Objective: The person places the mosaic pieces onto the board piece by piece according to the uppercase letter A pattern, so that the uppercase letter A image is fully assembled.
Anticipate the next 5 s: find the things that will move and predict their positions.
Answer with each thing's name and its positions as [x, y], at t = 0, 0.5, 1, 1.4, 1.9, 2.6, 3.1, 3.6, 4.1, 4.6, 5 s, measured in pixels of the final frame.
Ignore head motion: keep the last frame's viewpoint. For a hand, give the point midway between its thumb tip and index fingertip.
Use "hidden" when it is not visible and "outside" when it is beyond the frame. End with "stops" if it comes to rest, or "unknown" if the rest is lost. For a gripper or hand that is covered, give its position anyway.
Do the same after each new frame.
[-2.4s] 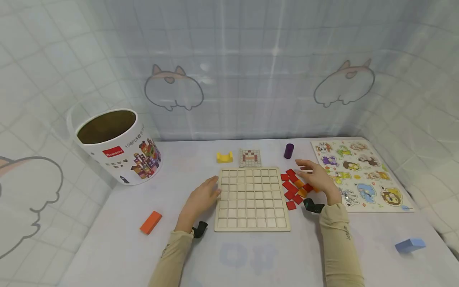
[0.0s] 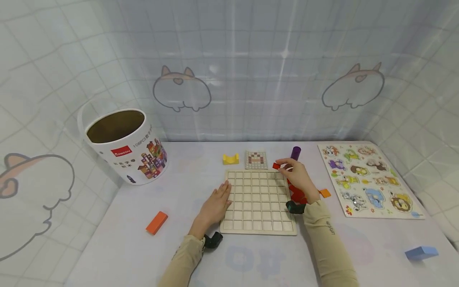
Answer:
red square mosaic tile: [276, 166] [256, 170] [255, 174] stops
right hand: [273, 166] [252, 171] [250, 175] [251, 174] [279, 168] [289, 175] [287, 177] [290, 177] [290, 178] [290, 177] [289, 173]

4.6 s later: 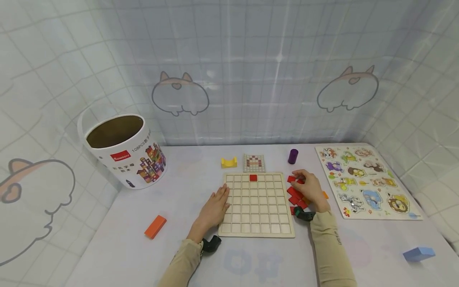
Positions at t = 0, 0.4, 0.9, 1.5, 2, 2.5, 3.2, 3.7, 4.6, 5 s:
red square mosaic tile: [291, 179] [291, 175] [275, 172] [256, 175] [247, 180] [245, 183] stops
right hand: [288, 179] [287, 175] [270, 174] [251, 176] [242, 181] [240, 184] [240, 183] [264, 172] [295, 182] [295, 181]

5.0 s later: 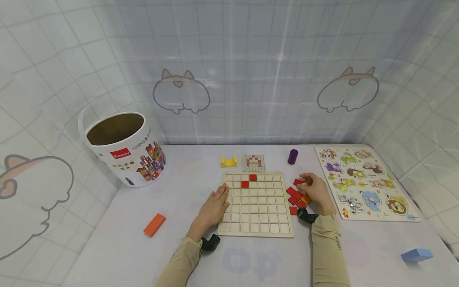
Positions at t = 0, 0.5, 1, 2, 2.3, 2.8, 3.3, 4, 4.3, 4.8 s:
red square mosaic tile: [298, 182] [291, 175] [277, 173] [262, 183] stops
right hand: [294, 182] [288, 176] [273, 174] [257, 183] [257, 183] [256, 184] [265, 179] [292, 178] [298, 185] [295, 182]

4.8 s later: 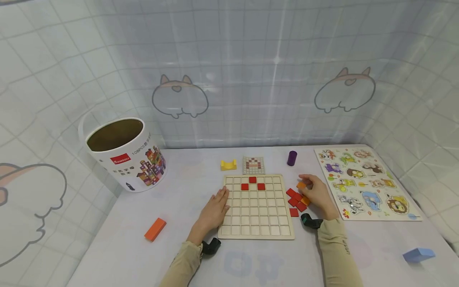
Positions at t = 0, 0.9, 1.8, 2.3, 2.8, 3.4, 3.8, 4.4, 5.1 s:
orange square mosaic tile: [301, 185] [292, 179] [258, 188] [245, 200] stops
orange square mosaic tile: [319, 196] [319, 196] [319, 196] [319, 196] [319, 196] [319, 196] [318, 196] [317, 195] [312, 189]
right hand: [295, 184] [287, 180] [250, 190] [238, 201] [237, 203] [252, 190] [285, 177] [315, 189] [309, 191]

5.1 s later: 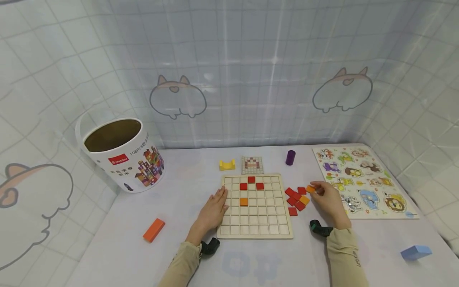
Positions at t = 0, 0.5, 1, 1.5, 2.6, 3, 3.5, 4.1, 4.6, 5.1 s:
orange square mosaic tile: [311, 188] [300, 182] [277, 179] [259, 187] [253, 201] stops
orange square mosaic tile: [304, 200] [304, 200] [304, 200] [304, 200] [304, 200] [304, 200] [304, 200] [304, 200] [304, 192] [301, 186]
right hand: [307, 190] [297, 183] [274, 181] [254, 189] [248, 202] [255, 192] [287, 184] [299, 198] [301, 193] [297, 186]

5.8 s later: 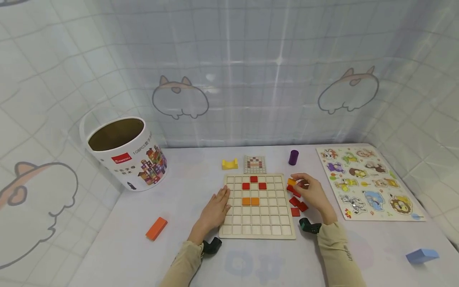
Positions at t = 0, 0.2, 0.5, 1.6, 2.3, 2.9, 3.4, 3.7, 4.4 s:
orange square mosaic tile: [292, 182] [281, 185] [272, 189] [264, 201] stops
right hand: [288, 183] [279, 186] [267, 191] [259, 201] [259, 201] [286, 184] [298, 185] stops

